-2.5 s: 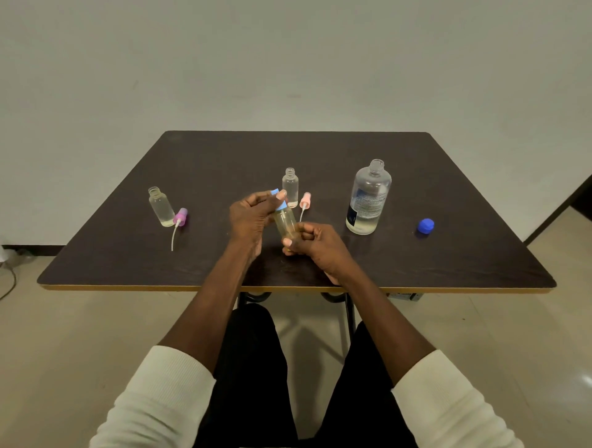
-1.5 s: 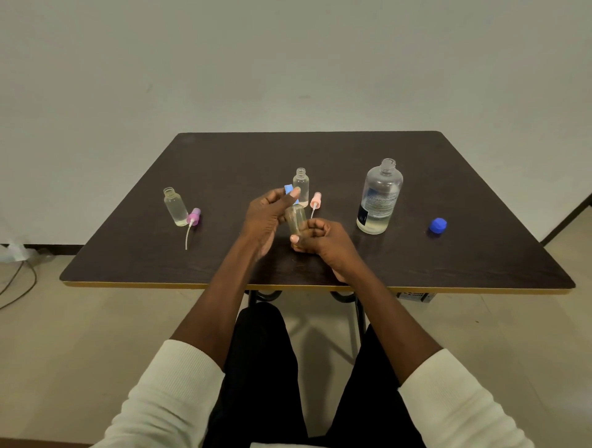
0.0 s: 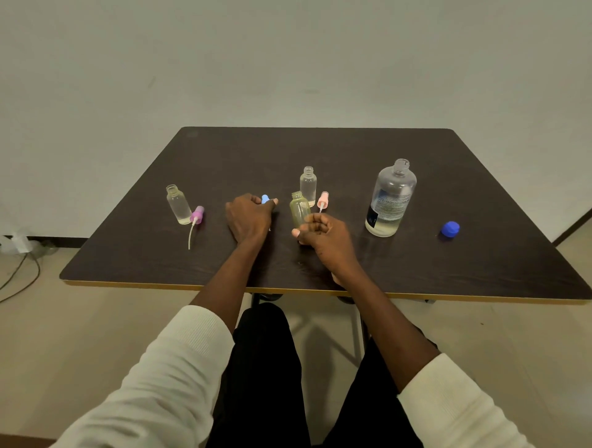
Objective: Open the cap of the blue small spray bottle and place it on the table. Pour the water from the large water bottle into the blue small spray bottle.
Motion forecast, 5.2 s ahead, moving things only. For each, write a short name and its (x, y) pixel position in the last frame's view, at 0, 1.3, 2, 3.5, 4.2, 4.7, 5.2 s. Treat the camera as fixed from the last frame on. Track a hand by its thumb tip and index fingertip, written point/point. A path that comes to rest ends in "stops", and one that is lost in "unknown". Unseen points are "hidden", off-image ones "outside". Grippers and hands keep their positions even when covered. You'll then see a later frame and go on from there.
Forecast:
small yellowish bottle: (301, 212) (302, 212) (322, 208) (333, 217) stops
left hand: (275, 197)/(266, 208) (271, 193)/(258, 206) (340, 218)/(325, 206) (343, 227)/(329, 207) (346, 228)/(336, 201) (346, 228)/(337, 205) (346, 228)/(333, 206)
right hand: (293, 233)/(301, 223) (295, 232)/(302, 222) (328, 229)/(333, 218) (357, 222)/(367, 180) (361, 223)/(365, 180) (365, 222)/(363, 184) (366, 222)/(361, 180)

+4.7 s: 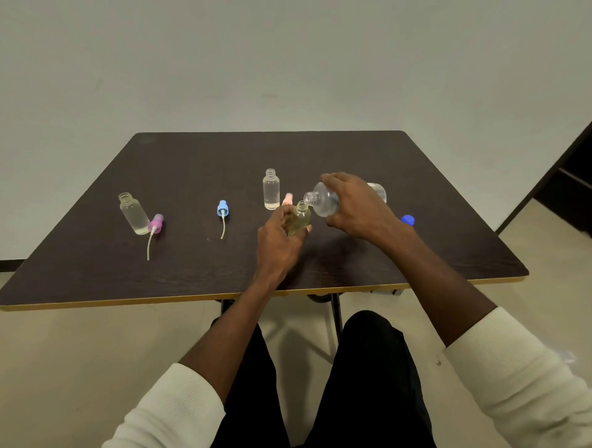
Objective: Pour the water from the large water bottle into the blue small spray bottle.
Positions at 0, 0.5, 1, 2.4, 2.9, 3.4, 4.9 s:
large clear water bottle: (347, 198) (347, 193) (346, 191) (346, 187) stops
right hand: (327, 219)/(324, 182) (329, 219)/(322, 179) (328, 214)/(320, 175) (328, 211)/(315, 172) stops

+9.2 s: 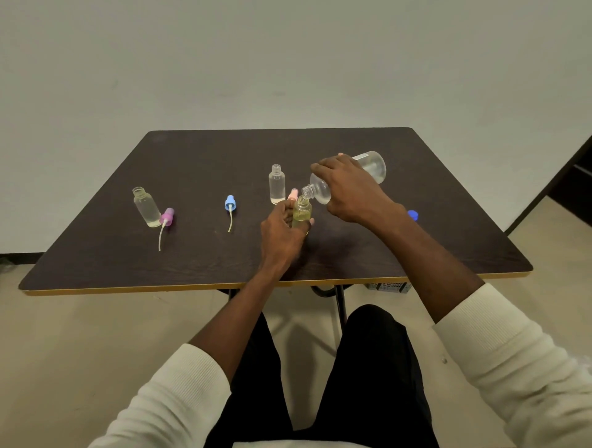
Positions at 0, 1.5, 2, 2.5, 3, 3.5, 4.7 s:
large clear water bottle: (347, 177) (347, 176) (347, 176) (347, 175) (347, 176) (347, 177) (335, 192)
right hand: (331, 200)/(314, 165) (331, 199)/(314, 162) (331, 199)/(313, 163) (330, 200)/(313, 162) (331, 198)/(313, 162) (330, 199)/(314, 162) (324, 191)/(338, 172)

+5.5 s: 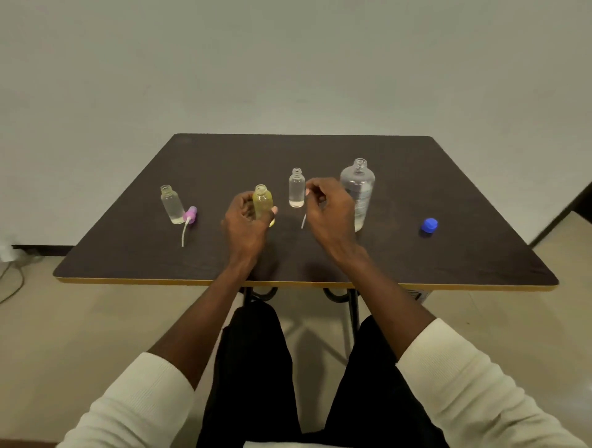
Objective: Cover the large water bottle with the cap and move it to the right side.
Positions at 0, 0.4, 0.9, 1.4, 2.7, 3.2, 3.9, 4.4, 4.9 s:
small yellowish bottle: (264, 204) (221, 196) (231, 193) stops
dark blue screw cap: (429, 225) (429, 225) (429, 225) (429, 225) hidden (382, 151) (377, 159) stops
left hand: (274, 209)/(259, 195) (232, 198)/(216, 189) (241, 198)/(226, 187) (243, 198)/(223, 185) (382, 207)/(352, 182) (384, 206)/(363, 181) stops
right hand: (313, 191)/(308, 189) (266, 203)/(259, 202) (266, 210)/(258, 207) (269, 210)/(261, 209) (417, 226)/(412, 221) (384, 154)/(382, 140) (373, 164)/(378, 153) (366, 166)/(373, 154) (363, 169)/(371, 158)

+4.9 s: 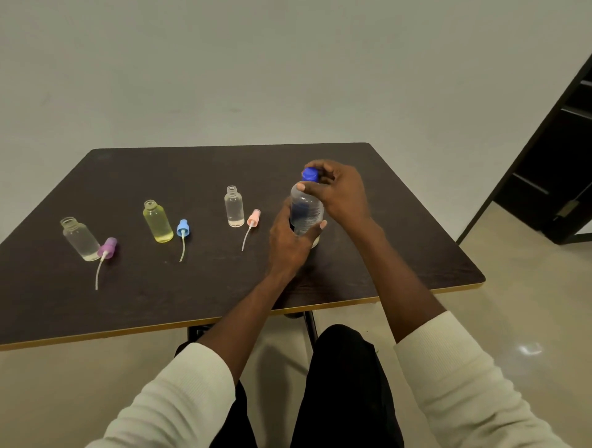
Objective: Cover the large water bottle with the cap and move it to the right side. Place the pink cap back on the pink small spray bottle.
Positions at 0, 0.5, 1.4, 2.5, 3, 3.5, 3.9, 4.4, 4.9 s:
large clear water bottle: (306, 211) (307, 210) (307, 210) (350, 196) (378, 197) stops
dark blue screw cap: (311, 175) (312, 174) (310, 176) (359, 159) (388, 162) stops
light pink spray cap with tube: (253, 220) (253, 220) (253, 220) (253, 220) (253, 220) (253, 220) (253, 220) (255, 210) (263, 154)
small clear bottle: (234, 207) (234, 207) (234, 207) (234, 207) (234, 207) (234, 207) (234, 207) (233, 204) (247, 210)
left hand: (322, 224)/(298, 196) (324, 223)/(301, 197) (324, 223)/(297, 196) (312, 230)/(310, 213) (327, 231)/(327, 224) (278, 225)/(280, 215) (232, 211)/(208, 200) (244, 208)/(238, 195) (256, 213)/(249, 198)
right hand: (299, 185)/(307, 173) (300, 182)/(308, 169) (314, 179)/(308, 167) (336, 210)/(351, 193) (364, 209)/(381, 193) (312, 209)/(347, 185) (252, 210)/(262, 223) (252, 207)/(264, 216) (259, 154)/(259, 152)

